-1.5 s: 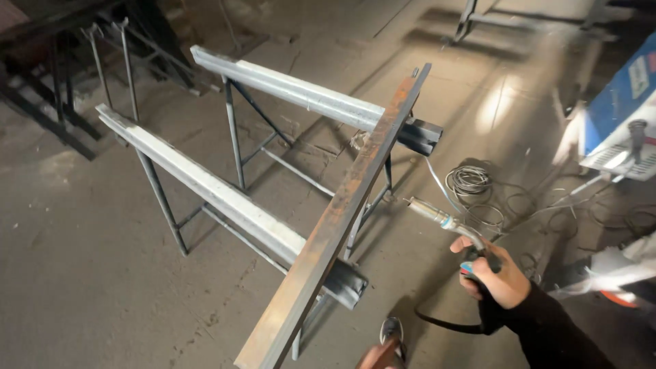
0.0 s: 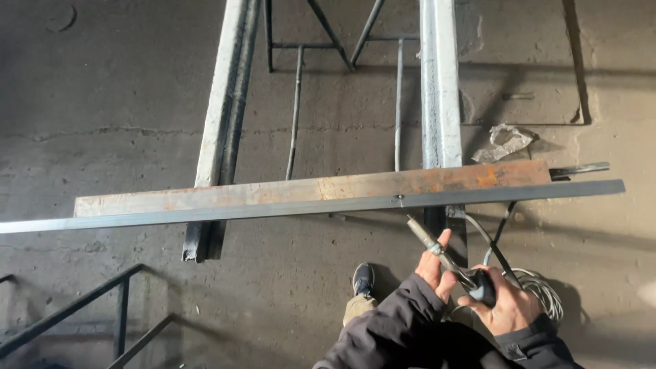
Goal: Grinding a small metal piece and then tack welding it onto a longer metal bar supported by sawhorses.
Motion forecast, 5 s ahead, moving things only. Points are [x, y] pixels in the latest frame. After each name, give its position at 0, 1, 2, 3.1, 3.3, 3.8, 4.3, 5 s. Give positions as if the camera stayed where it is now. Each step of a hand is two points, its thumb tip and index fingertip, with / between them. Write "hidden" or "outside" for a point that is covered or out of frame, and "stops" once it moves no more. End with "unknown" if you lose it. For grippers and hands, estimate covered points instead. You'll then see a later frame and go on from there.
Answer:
blue-handled welding torch: [466, 277] [501, 202] [513, 201] [513, 206] [511, 207] [510, 206] [510, 205] [614, 221]
left hand: [457, 269]/[442, 231] [500, 246]/[478, 191] [496, 249]/[470, 188] [495, 252]/[472, 190] [493, 252]/[472, 191] [490, 251]/[470, 192] [490, 251]/[469, 191] [298, 226]/[284, 207]
right hand: [459, 294]/[480, 266] [505, 198]/[524, 220] [516, 195]/[535, 221] [509, 193]/[525, 233] [508, 194]/[524, 232] [505, 195]/[525, 233] [505, 193]/[531, 231] [627, 224]/[587, 240]

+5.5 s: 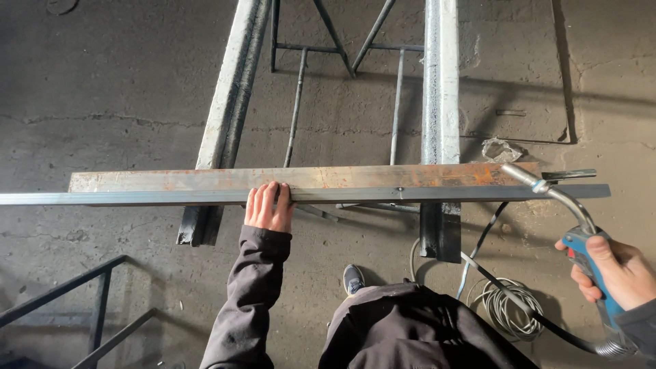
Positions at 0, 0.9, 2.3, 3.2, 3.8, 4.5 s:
blue-handled welding torch: [586, 231] [490, 235] [489, 242] [485, 248] [485, 255] [600, 222]
left hand: [293, 206]/[284, 183] [447, 262]/[446, 224] [448, 262]/[444, 224] [444, 260]/[439, 226] [444, 261]/[443, 228] [398, 263]/[399, 257]
right hand: [594, 237]/[564, 249] [497, 239]/[489, 261] [500, 248]/[484, 269] [487, 250]/[478, 276] [492, 254]/[503, 266] [585, 232]/[559, 239]

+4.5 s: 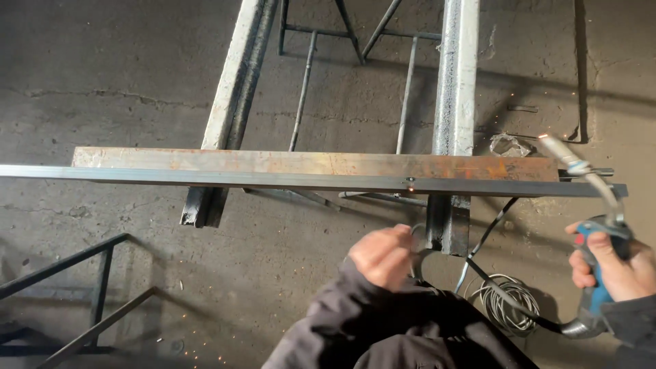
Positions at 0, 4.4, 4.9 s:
blue-handled welding torch: [613, 220] hidden [623, 293]
long gray steel angle bar: [311, 181] [320, 176] [338, 171]
left hand: [404, 251]/[406, 246] [262, 168]/[256, 150] [293, 212]/[282, 205]

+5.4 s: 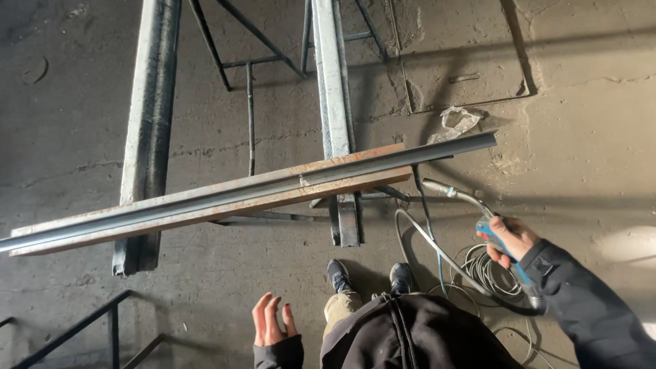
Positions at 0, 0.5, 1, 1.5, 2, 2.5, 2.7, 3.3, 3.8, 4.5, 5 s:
blue-handled welding torch: [489, 218] [472, 240] [474, 270] [459, 240] [429, 241] [421, 242] [423, 244] [445, 253] [473, 214] [505, 256] outside
left hand: [283, 306]/[274, 298] [332, 293]/[330, 285] [328, 290]/[326, 286] [323, 301]/[321, 296] [326, 297]/[323, 292] [322, 297]/[321, 292] [322, 297]/[321, 292] [323, 300]/[322, 295] [323, 312]/[321, 309] [345, 293]/[348, 290] unknown
right hand: [495, 217]/[483, 238] [473, 242]/[464, 259] [472, 280]/[475, 291] [443, 245]/[452, 248] [418, 248]/[433, 248] [410, 247]/[423, 243] [413, 252]/[429, 247] [458, 263]/[434, 261] [493, 205]/[465, 233] [531, 278]/[490, 265] unknown

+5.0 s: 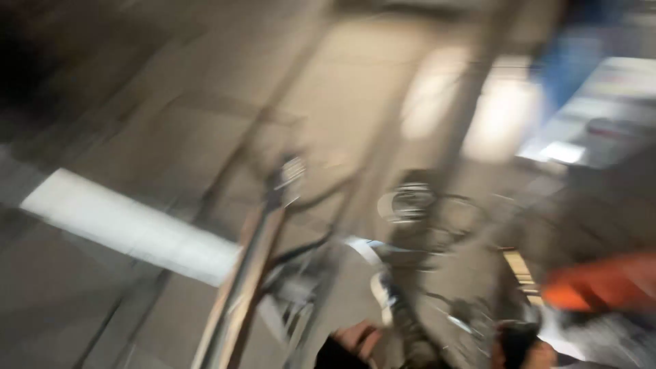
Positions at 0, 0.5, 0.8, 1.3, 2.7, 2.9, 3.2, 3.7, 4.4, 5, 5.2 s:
blue-handled welding torch: [497, 340] outside outside outside [411, 322] [368, 241] [332, 248] [277, 145] [311, 242] [303, 253] [304, 257]

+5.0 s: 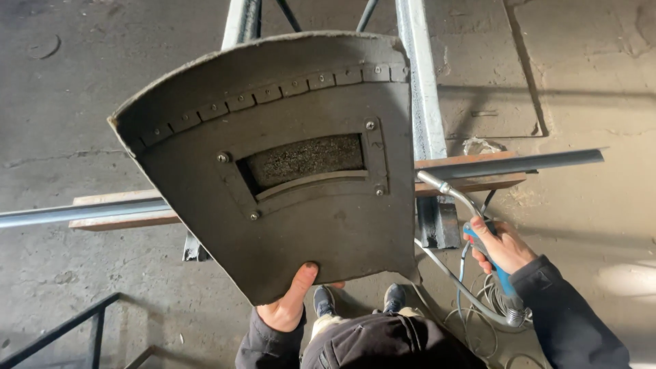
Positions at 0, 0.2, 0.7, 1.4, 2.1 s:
gray handheld welding shield: [292, 179] [284, 173] [294, 167] [461, 242] [464, 249]
left hand: [309, 265]/[314, 246] [295, 259]/[302, 240] [287, 245]/[292, 227] [382, 288]/[392, 282] [383, 288]/[392, 277]
right hand: [474, 221]/[468, 246] [474, 224]/[465, 250] [474, 228]/[465, 256] [486, 227]/[479, 253] [491, 258]/[487, 279]

